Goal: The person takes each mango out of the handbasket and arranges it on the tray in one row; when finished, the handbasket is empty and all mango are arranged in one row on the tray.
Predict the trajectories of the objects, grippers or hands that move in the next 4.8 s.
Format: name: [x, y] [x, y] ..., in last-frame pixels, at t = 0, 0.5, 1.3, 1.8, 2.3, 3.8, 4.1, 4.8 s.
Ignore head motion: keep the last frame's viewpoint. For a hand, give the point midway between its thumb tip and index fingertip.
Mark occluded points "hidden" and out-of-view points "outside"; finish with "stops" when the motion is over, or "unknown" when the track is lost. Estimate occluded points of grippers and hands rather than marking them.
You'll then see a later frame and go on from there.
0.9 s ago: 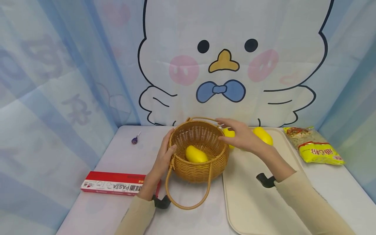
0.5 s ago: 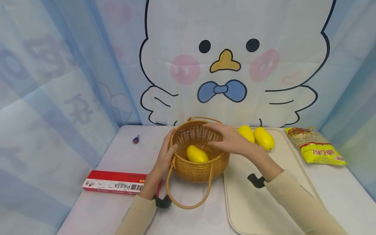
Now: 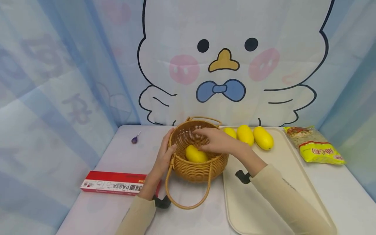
yellow mango: [196, 155] [196, 155] [194, 155] [193, 154] [191, 151] [194, 141] [197, 137] [210, 129]
right hand: [197, 140] [193, 146] [192, 152] [192, 152] [191, 149] [194, 139] [196, 135] [209, 126]

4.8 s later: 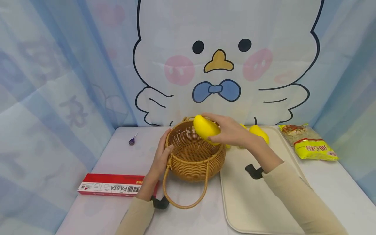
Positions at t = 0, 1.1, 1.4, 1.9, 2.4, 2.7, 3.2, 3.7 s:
yellow mango: [206, 129] [238, 125] [247, 126] [263, 126] [274, 129] [278, 133] [276, 138] [275, 138]
right hand: [205, 126] [236, 123] [245, 124] [260, 122] [271, 124] [276, 128] [276, 134] [276, 133]

